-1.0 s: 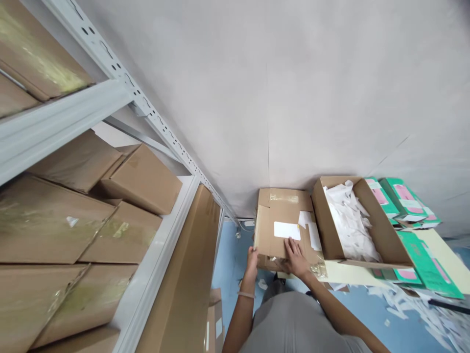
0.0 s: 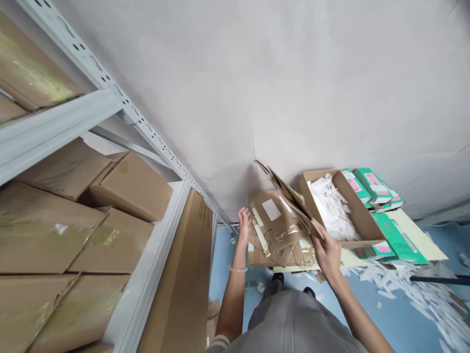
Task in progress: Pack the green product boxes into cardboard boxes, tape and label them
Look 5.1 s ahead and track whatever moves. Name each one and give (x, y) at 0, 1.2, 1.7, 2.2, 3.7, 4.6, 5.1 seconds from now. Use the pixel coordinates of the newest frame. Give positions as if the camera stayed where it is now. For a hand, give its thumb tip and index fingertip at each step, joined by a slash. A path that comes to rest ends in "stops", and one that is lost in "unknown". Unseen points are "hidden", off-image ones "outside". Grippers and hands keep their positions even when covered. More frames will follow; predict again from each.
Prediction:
brown cardboard box with white labels: (289, 199) (307, 207) (296, 210) (302, 218) hidden hidden hidden
left hand: (242, 212)/(245, 209) (269, 195)/(264, 186) unknown
right hand: (313, 236)/(309, 221) (337, 224)/(333, 221) (314, 242)/(298, 225) (328, 255)/(310, 238) outside unknown

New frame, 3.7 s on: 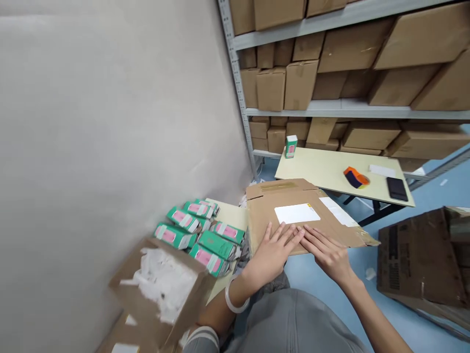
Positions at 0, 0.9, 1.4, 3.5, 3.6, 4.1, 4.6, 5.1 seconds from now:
brown cardboard box with white labels: (301, 216) (341, 147) (345, 130) (346, 138) (346, 138) (345, 132) (342, 136) (342, 137)
left hand: (280, 253)/(304, 233) (353, 157)/(354, 157) (373, 148)/(371, 153) (329, 132)/(328, 126) (329, 132)/(329, 126) (332, 141)/(329, 134) (346, 147)/(336, 146) (326, 128)/(313, 128)
right hand: (319, 247)/(296, 238) (358, 165)/(352, 154) (362, 152)/(374, 137) (367, 143)/(360, 148) (368, 141)/(362, 148) (366, 131)/(362, 138) (355, 121)/(355, 128) (352, 125)/(350, 125)

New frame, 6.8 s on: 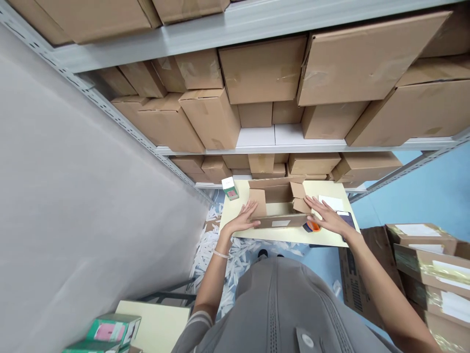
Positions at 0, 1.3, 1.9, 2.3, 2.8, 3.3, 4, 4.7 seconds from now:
brown cardboard box with white labels: (278, 203) (280, 205) (278, 203) (280, 201) (283, 198) (282, 195) (279, 201) (276, 208)
orange and blue tape dispenser: (312, 226) (312, 226) (312, 226) (312, 226) (312, 219) (317, 212) (302, 187) (290, 193)
left hand: (260, 223)/(260, 204) (260, 200)/(261, 178) (273, 207)/(274, 195) (280, 209)/(283, 197) (282, 206)/(285, 195) (281, 206)/(284, 194) (279, 207)/(282, 196) (271, 191)/(275, 191)
right hand: (308, 218)/(303, 199) (304, 199)/(301, 175) (302, 206)/(298, 193) (315, 206)/(314, 191) (308, 223)/(307, 216) (315, 219)/(315, 216) (312, 183)/(313, 192) (292, 181)/(300, 190)

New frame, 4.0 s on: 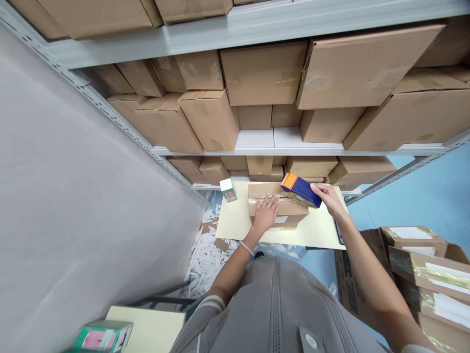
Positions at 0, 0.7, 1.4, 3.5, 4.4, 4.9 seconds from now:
orange and blue tape dispenser: (301, 190) (288, 196) (293, 195) stops
left hand: (278, 210)/(281, 199) (270, 194)/(274, 194) (276, 196)/(278, 195) (250, 193)/(249, 190) (248, 196)/(252, 188) (251, 193)/(247, 195)
right hand: (311, 186)/(312, 196) (291, 184)/(299, 193) (295, 182)/(298, 190) (301, 186)/(305, 195) stops

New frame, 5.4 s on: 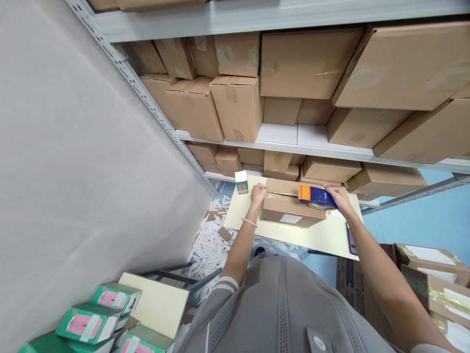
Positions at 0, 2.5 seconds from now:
left hand: (267, 187)/(266, 191) (302, 200)/(304, 196)

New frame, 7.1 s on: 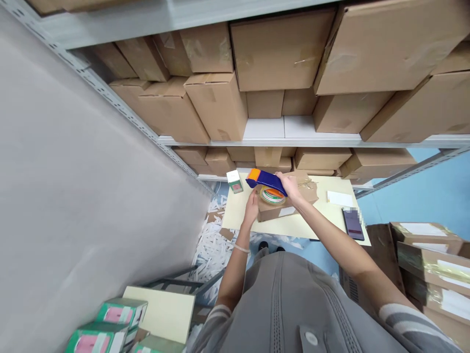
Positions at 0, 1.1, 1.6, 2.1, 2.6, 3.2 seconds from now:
brown cardboard box with white labels: (286, 198) (294, 198) (297, 198) (300, 197) (305, 199) (306, 198)
orange and blue tape dispenser: hidden (307, 187) (311, 190) (368, 183) (370, 190) (346, 193)
left hand: (257, 195)/(258, 188) (284, 189)/(279, 177) (287, 196)/(285, 184) (290, 196)/(288, 184) (299, 197)/(297, 185) (300, 196)/(297, 184)

